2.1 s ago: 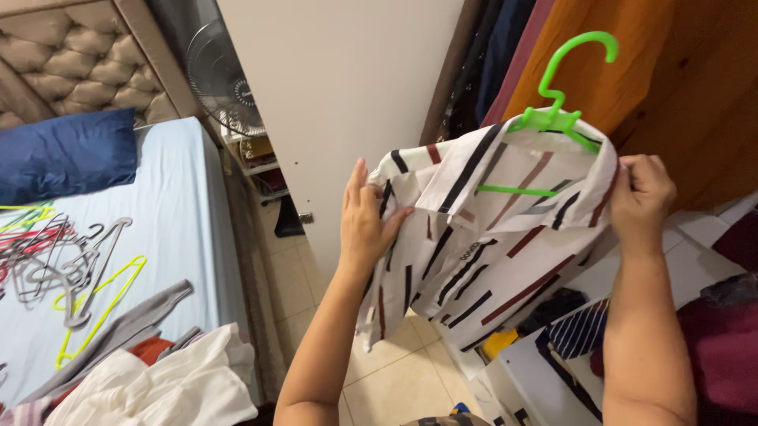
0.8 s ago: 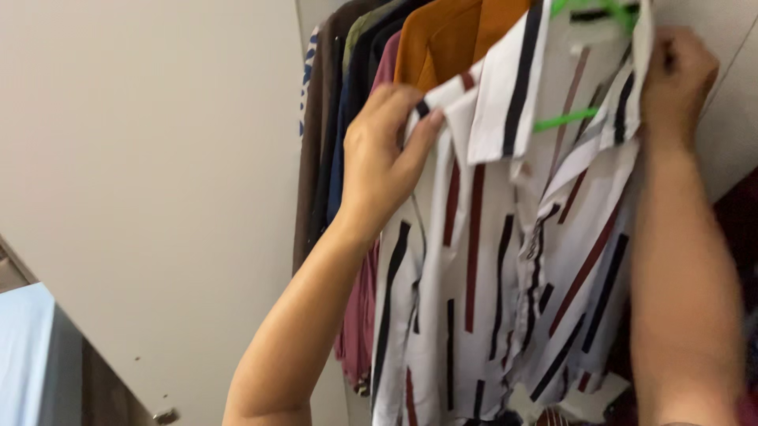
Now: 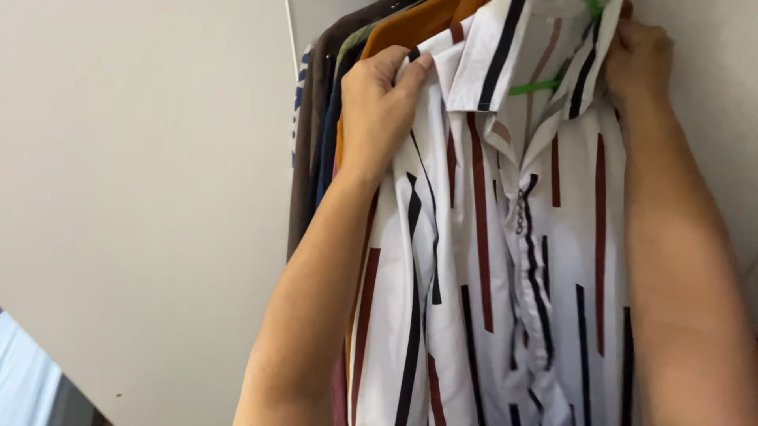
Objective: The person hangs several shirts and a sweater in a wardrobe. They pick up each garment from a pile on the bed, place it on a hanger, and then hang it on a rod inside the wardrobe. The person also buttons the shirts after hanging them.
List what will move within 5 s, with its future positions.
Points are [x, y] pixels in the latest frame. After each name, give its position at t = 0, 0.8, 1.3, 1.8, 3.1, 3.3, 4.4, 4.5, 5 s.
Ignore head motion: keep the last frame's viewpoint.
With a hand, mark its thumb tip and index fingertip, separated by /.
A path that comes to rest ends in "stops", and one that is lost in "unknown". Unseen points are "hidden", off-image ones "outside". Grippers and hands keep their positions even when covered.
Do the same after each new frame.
white shirt with black and maroon stripes: [503, 243] [493, 324] [350, 405] outside hidden hidden hidden hidden hidden
left hand: [427, 57]/[411, 83] [389, 293]/[364, 232] outside/[166, 392] outside outside outside unknown
right hand: [613, 32]/[598, 36] [574, 263]/[588, 227] outside/[428, 349] outside outside outside outside outside outside

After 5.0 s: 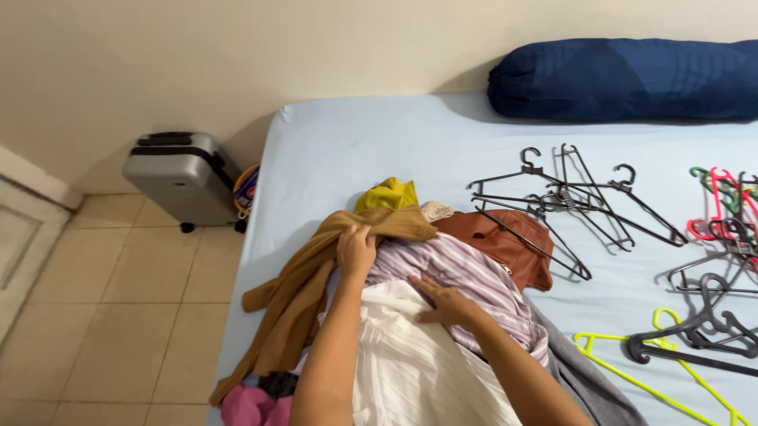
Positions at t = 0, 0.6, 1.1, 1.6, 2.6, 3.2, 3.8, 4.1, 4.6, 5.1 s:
brown knit sweater: [317, 266] [428, 296] outside outside [481, 390] [454, 379] [472, 388] [464, 393] [479, 394] [498, 404]
neon yellow plastic hanger: [657, 364] [657, 364] [657, 364] [657, 364] [657, 364] [657, 364] [606, 366] [603, 344] [607, 313] [628, 319]
left hand: [373, 234]/[369, 227] [411, 242]/[416, 231] [433, 288]/[452, 268] [264, 326]/[283, 316] [486, 333]/[475, 298] [520, 345]/[513, 324] [502, 305]/[481, 283] [488, 306]/[476, 297] [492, 301]/[482, 300] [494, 291]/[485, 294]
right hand: [418, 323]/[412, 277] [479, 269]/[490, 230] outside outside [611, 416]/[627, 388] [626, 404]/[640, 387] [615, 370]/[621, 371] [613, 353]/[612, 357] [615, 329]/[615, 335] [662, 318]/[660, 317]

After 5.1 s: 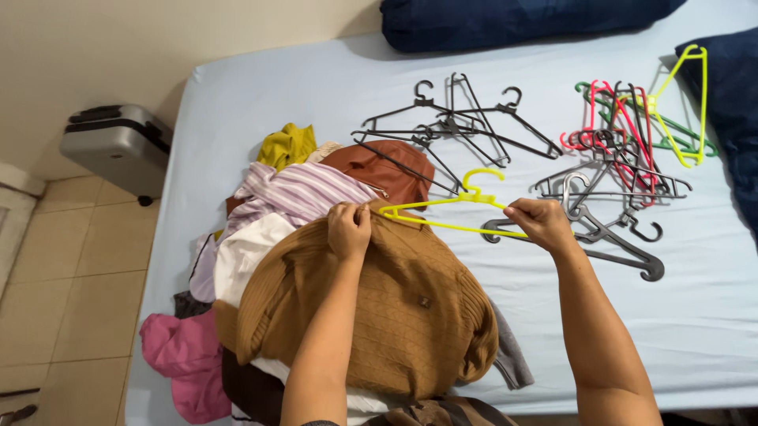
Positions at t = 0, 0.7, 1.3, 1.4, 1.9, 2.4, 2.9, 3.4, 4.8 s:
brown knit sweater: [373, 302] [355, 323] [281, 371] [268, 377] [249, 397] [263, 369] [266, 356] [244, 339] [241, 369]
neon yellow plastic hanger: [462, 211] [378, 244] [162, 344] [131, 358] [39, 420] [1, 382] outside [36, 338] [85, 388]
left hand: [365, 207]/[360, 211] [281, 230]/[281, 231] [134, 311]/[142, 309] [113, 330]/[121, 326] [97, 379]/[100, 376] [56, 372]/[58, 372] [32, 360]/[35, 359] [57, 346]/[52, 345] [162, 307]/[162, 304]
right hand: [508, 211]/[509, 211] [449, 198]/[453, 200] [274, 256]/[283, 253] [247, 261]/[261, 257] [128, 312]/[136, 303] [173, 334]/[168, 325] [234, 337]/[234, 333] [255, 240]/[255, 232] [237, 294]/[245, 275]

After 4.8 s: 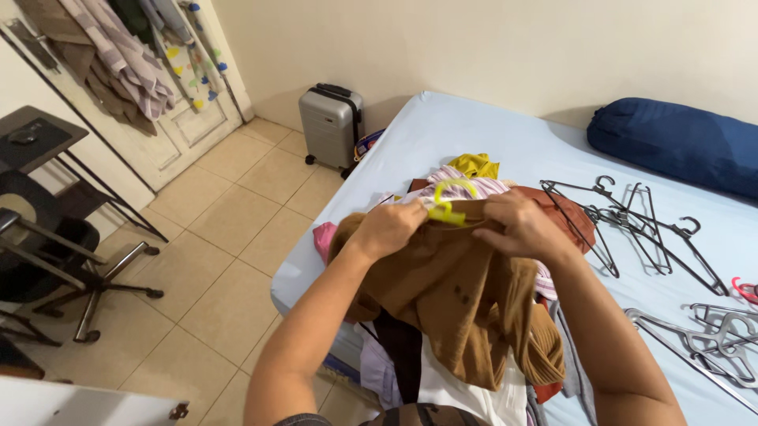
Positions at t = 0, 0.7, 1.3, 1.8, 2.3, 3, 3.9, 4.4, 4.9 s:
brown knit sweater: [450, 284] [480, 278] [510, 299] [511, 304] [548, 408] outside hidden hidden hidden
neon yellow plastic hanger: [448, 213] [541, 188] [564, 219] [608, 248] outside hidden hidden hidden hidden
left hand: [415, 216]/[416, 214] [435, 182]/[425, 172] [502, 224]/[502, 214] [519, 223]/[528, 215] [591, 333]/[618, 336] outside unknown
right hand: [478, 233]/[495, 223] [585, 244]/[602, 248] [628, 271]/[651, 285] [671, 339]/[681, 322] outside unknown

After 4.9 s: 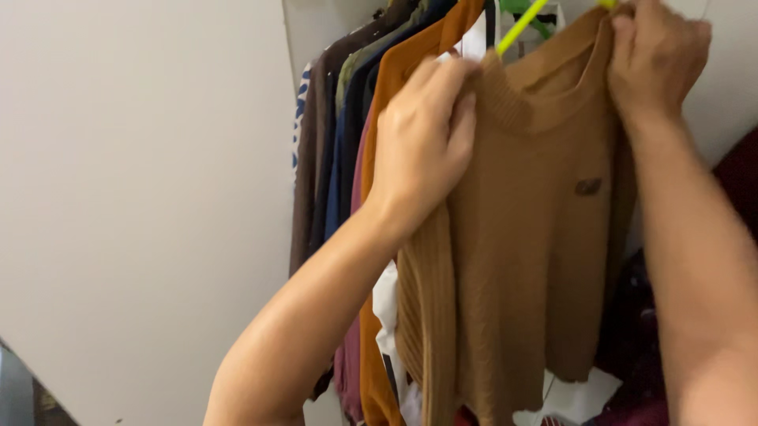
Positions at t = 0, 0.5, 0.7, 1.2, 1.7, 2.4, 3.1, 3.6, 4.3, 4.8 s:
white shirt with black and maroon stripes: [386, 296] [386, 296] [386, 296] [386, 296] [336, 253] [281, 351] [300, 319] [300, 319] hidden hidden
brown knit sweater: [521, 225] [510, 204] [507, 214] [519, 219] [452, 254] [401, 332] [403, 344] [403, 344] hidden hidden
left hand: [468, 94]/[473, 71] [486, 52]/[496, 41] [483, 57]/[487, 44] [474, 236]/[472, 194] [382, 323]/[364, 291] [254, 370]/[259, 347] outside outside unknown
right hand: [627, 30]/[627, 36] [559, 56]/[561, 44] [546, 79]/[557, 47] [544, 180]/[572, 146] [441, 347]/[467, 265] [426, 389]/[426, 355] outside outside outside unknown

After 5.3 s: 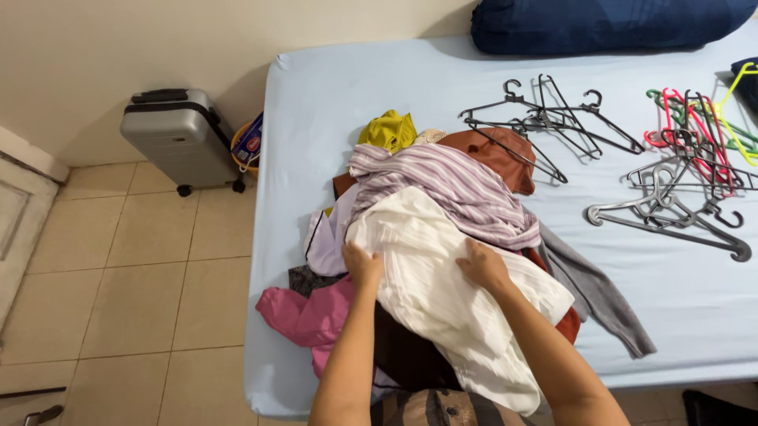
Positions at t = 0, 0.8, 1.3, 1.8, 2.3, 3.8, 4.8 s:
plain white shirt: [444, 284] [505, 232] [507, 278] [508, 286] [513, 301] [621, 310] [572, 298]
left hand: [376, 248]/[349, 236] [394, 202]/[381, 166] [460, 242]/[465, 229] [458, 263]/[473, 257] [476, 258]/[495, 243] [659, 128]/[612, 87] [607, 197]/[595, 191]
right hand: [459, 260]/[469, 238] [604, 178]/[608, 184] [497, 281]/[500, 255] [528, 270]/[518, 262] [516, 295]/[538, 253] outside outside

